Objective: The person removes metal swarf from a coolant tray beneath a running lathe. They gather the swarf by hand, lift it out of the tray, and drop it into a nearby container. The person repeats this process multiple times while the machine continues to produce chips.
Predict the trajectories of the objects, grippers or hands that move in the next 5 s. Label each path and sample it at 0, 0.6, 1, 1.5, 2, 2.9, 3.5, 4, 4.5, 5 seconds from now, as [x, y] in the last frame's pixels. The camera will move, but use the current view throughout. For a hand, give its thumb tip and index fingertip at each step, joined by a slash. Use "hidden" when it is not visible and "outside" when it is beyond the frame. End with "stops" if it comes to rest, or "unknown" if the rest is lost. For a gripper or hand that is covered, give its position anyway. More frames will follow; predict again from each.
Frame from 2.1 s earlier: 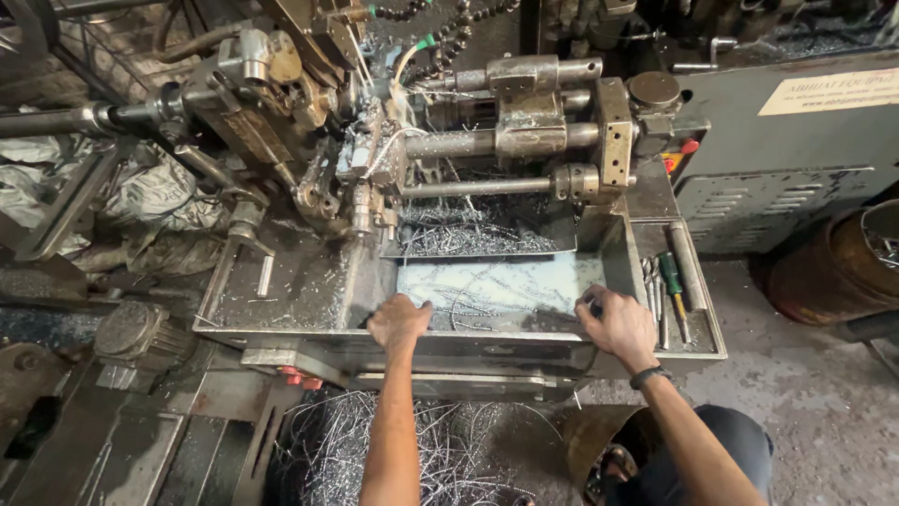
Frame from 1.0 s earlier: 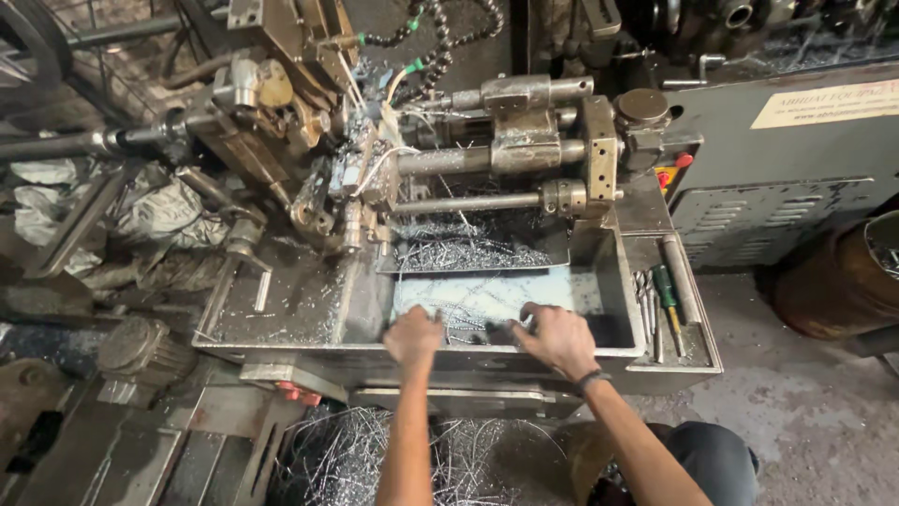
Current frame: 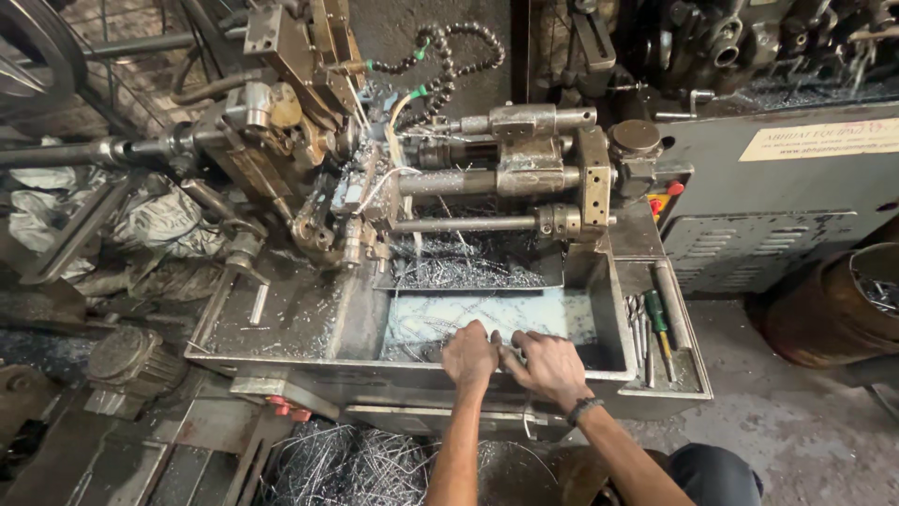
thin bent metal swarf hook: [525, 387] [526, 398] [533, 381] [528, 391] [528, 394] [533, 401] [532, 405] [526, 400] stops
left hand: [498, 336]/[482, 340] [496, 332]/[479, 336] [501, 333]/[482, 339] [523, 330]/[504, 337] stops
right hand: [506, 350]/[518, 343] [510, 367]/[511, 347] [535, 389]/[529, 350] [523, 393]/[537, 357] [520, 393]/[536, 357] [524, 390]/[548, 360] [529, 390]/[544, 356] [521, 396]/[540, 355] [525, 401]/[552, 365] [526, 401]/[551, 365]

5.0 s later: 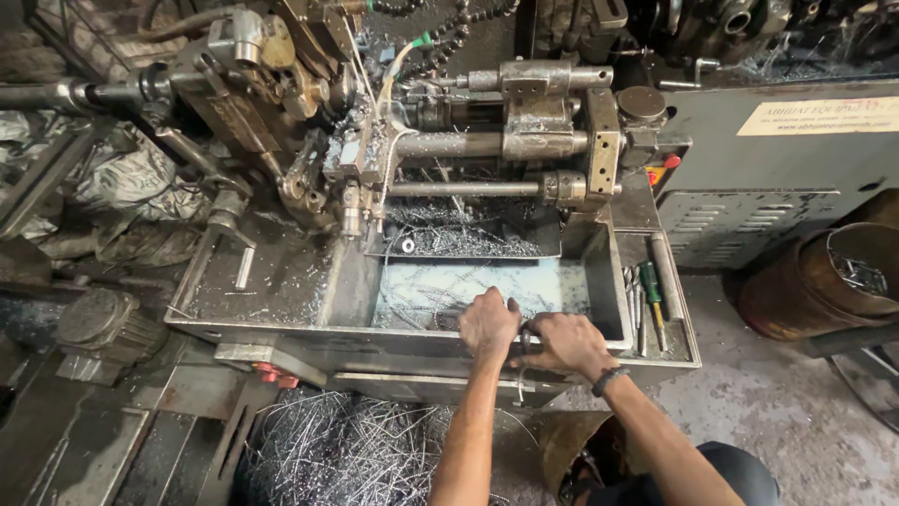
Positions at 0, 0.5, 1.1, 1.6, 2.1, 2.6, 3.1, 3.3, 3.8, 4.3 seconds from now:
left hand: [514, 300]/[498, 309] [515, 302]/[499, 308] [526, 309]/[502, 310] [532, 311]/[505, 309] [534, 309]/[507, 311] [537, 308]/[509, 310] [534, 303]/[508, 310] stops

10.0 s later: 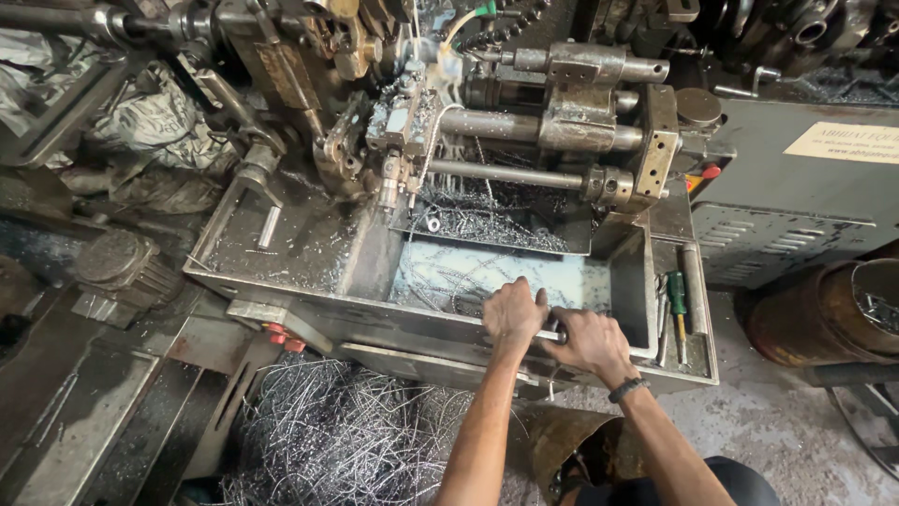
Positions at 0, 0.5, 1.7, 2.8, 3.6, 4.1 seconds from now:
thin bent metal swarf hook: [555, 367] [556, 367] [534, 361] stops

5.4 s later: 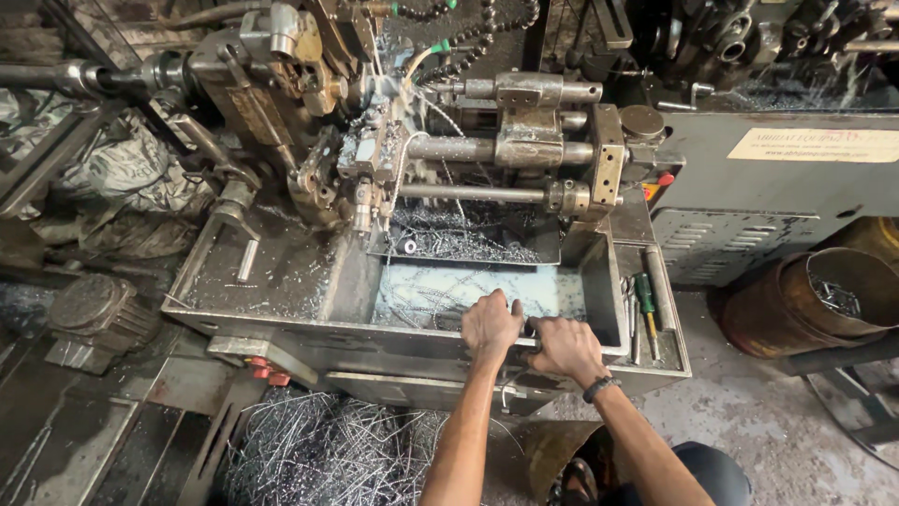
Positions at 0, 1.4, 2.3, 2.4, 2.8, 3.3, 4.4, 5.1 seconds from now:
thin bent metal swarf hook: [517, 371] [530, 377] stops

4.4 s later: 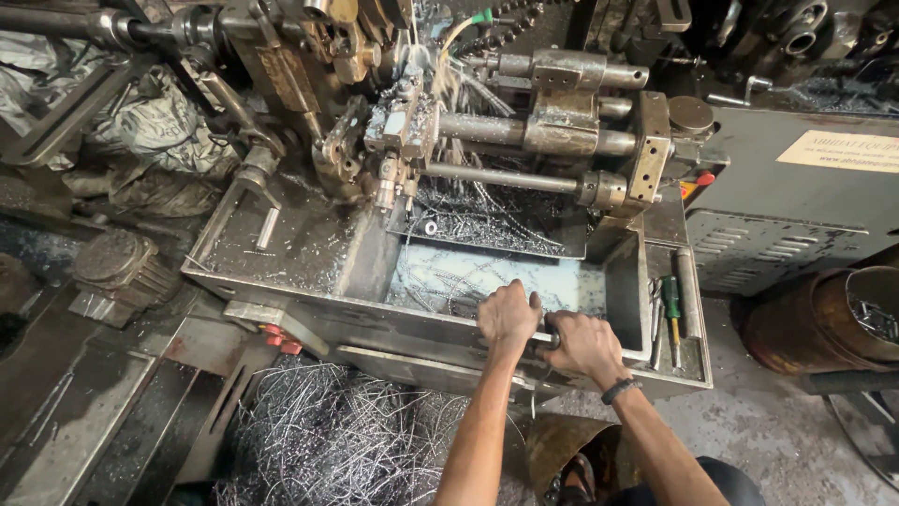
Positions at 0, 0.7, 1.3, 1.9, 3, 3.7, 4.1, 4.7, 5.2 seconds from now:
left hand: [536, 295]/[519, 300] [538, 295]/[521, 300] [534, 302]/[513, 303] [536, 309]/[513, 307] [536, 317]/[521, 309] [537, 299]/[516, 300] stops

